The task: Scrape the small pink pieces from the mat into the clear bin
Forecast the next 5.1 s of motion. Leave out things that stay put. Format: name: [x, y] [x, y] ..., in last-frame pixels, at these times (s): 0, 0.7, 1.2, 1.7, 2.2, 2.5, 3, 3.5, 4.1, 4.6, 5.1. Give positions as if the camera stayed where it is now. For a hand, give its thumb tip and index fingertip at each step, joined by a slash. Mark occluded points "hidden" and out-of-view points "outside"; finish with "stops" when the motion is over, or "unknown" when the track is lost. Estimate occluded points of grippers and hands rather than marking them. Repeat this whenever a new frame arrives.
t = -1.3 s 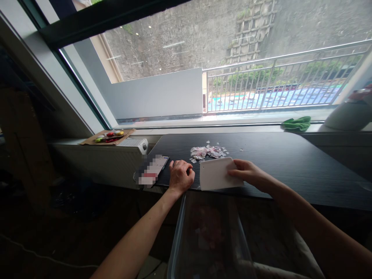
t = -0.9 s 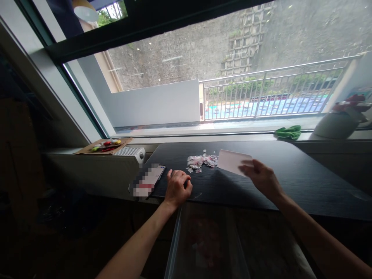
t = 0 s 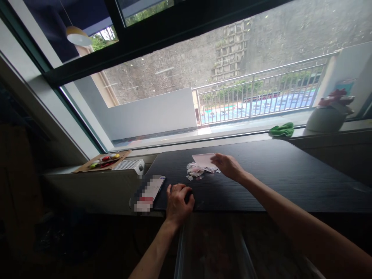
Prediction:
pale pink plastic scraper: [205, 161] [233, 163] [233, 168] [244, 174] [245, 177] [246, 178] [243, 191] [248, 193] [243, 196] [250, 188] [257, 185]
pile of pink and white paper scraps: [201, 170] [212, 169] [210, 170] [213, 171] [211, 174] stops
left hand: [190, 195]/[192, 191] [190, 195]/[192, 192] [190, 195]/[192, 191] [195, 186]/[197, 184] [201, 190]/[203, 189] [200, 190]/[203, 190] [201, 190]/[203, 190] [209, 198]/[209, 190] [213, 203]/[211, 189] [208, 195]/[208, 187] [207, 195]/[208, 188]
right hand: [214, 161]/[210, 162] [240, 163]/[237, 161] [240, 168]/[238, 166] [253, 176]/[251, 175] [254, 181]/[251, 178] [257, 184]/[253, 183] [254, 193]/[252, 191] [258, 194]/[255, 190] [251, 198]/[248, 194] [258, 191]/[255, 188] [265, 187]/[263, 185]

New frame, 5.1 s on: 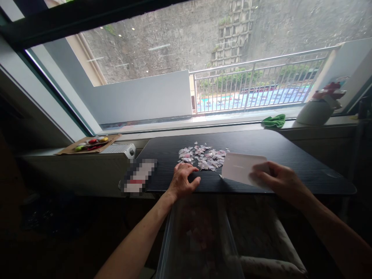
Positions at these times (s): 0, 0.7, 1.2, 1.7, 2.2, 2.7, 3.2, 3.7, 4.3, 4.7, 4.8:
pale pink plastic scraper: [244, 170] [232, 166] [228, 165] [234, 164] [230, 165] [225, 167] [227, 165] [225, 170] [221, 176] [224, 172] [237, 167]
left hand: [198, 178]/[199, 173] [197, 178]/[198, 173] [197, 178]/[198, 173] [198, 179]/[199, 173] [201, 182]/[202, 178] [199, 180]/[200, 177] [200, 182]/[202, 178] [197, 178]/[199, 175] [194, 174]/[197, 173] [193, 173]/[197, 172] [193, 172]/[196, 172]
right hand: [251, 171]/[250, 170] [241, 168]/[240, 167] [236, 168]/[235, 166] [241, 168]/[240, 166] [239, 169]/[237, 167] [234, 171]/[232, 168] [235, 168]/[234, 166] [232, 171]/[230, 169] [228, 176]/[226, 175] [234, 173]/[232, 171] [245, 169]/[243, 167]

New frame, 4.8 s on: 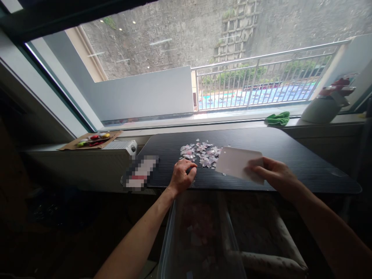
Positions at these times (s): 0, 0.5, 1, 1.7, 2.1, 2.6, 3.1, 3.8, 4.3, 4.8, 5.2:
pale pink plastic scraper: [239, 164] [244, 162] [235, 162] [238, 164] [239, 166] [240, 165] [254, 171] [245, 171] [236, 167] [229, 161] [230, 164]
left hand: [194, 168]/[198, 169] [194, 169]/[197, 169] [194, 169]/[197, 169] [194, 169]/[197, 169] [194, 169]/[197, 169] [194, 169]/[197, 169] [194, 169]/[197, 169] [194, 169]/[197, 169] [194, 169]/[197, 169] [195, 170]/[197, 169] [200, 176]/[199, 168]
right hand: [247, 167]/[245, 164] [249, 166]/[248, 165] [245, 163]/[243, 162] [247, 165]/[244, 163] [250, 168]/[247, 166] [249, 166]/[248, 163] [263, 171]/[260, 169] [256, 171]/[253, 168] [245, 169]/[244, 166] [236, 165]/[235, 163] [238, 167]/[236, 164]

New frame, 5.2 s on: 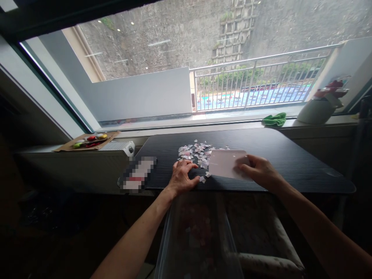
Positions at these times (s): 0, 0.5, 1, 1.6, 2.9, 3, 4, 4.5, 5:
pale pink plastic scraper: [228, 164] [231, 163] [224, 175] [224, 175] [224, 164] [224, 162] [220, 158] [237, 164] [247, 164]
left hand: [198, 177]/[197, 169] [194, 173]/[196, 168] [192, 171]/[195, 168] stops
right hand: [236, 167]/[233, 165] [239, 166]/[236, 164] [232, 177]/[230, 174] [232, 177]/[229, 175] [234, 164]/[235, 165] [232, 163]/[232, 163] [233, 163]/[232, 161] [249, 166]/[247, 165] [256, 166]/[255, 165]

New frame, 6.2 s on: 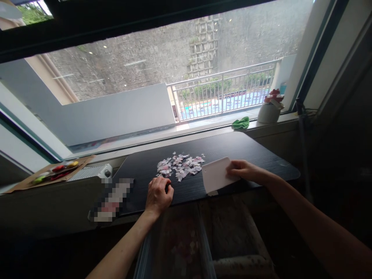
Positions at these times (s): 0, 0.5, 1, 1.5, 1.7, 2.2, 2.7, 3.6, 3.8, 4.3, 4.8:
pale pink plastic scraper: [219, 175] [224, 174] [195, 166] [201, 166] [199, 169] [202, 165] [197, 166] [194, 170] [194, 170] [195, 172] [192, 178]
right hand: [226, 173]/[225, 171] [233, 173]/[232, 170] [202, 167]/[203, 168] [209, 167]/[208, 166] [210, 167]/[208, 166] [210, 166]/[208, 166] [204, 167]/[204, 167] [202, 170]/[203, 170] [204, 172]/[203, 171] [204, 172]/[202, 172] [202, 176]/[202, 176]

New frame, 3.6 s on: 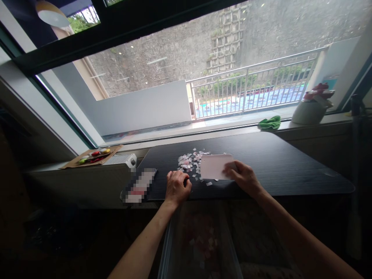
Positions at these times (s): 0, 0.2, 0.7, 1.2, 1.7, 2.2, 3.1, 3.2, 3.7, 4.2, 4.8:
pale pink plastic scraper: [217, 167] [217, 168] [217, 170] [215, 176] [220, 167] [231, 167] [231, 167] [230, 166] [231, 169] [234, 174] [236, 176]
right hand: [226, 169]/[226, 169] [228, 171]/[226, 170] [228, 171]/[226, 171] [226, 175]/[226, 175] [231, 170]/[229, 169] [243, 165]/[241, 166] [244, 167]/[240, 159] [241, 166]/[239, 156] [246, 165]/[241, 155] [249, 164]/[241, 157] [250, 163]/[242, 161]

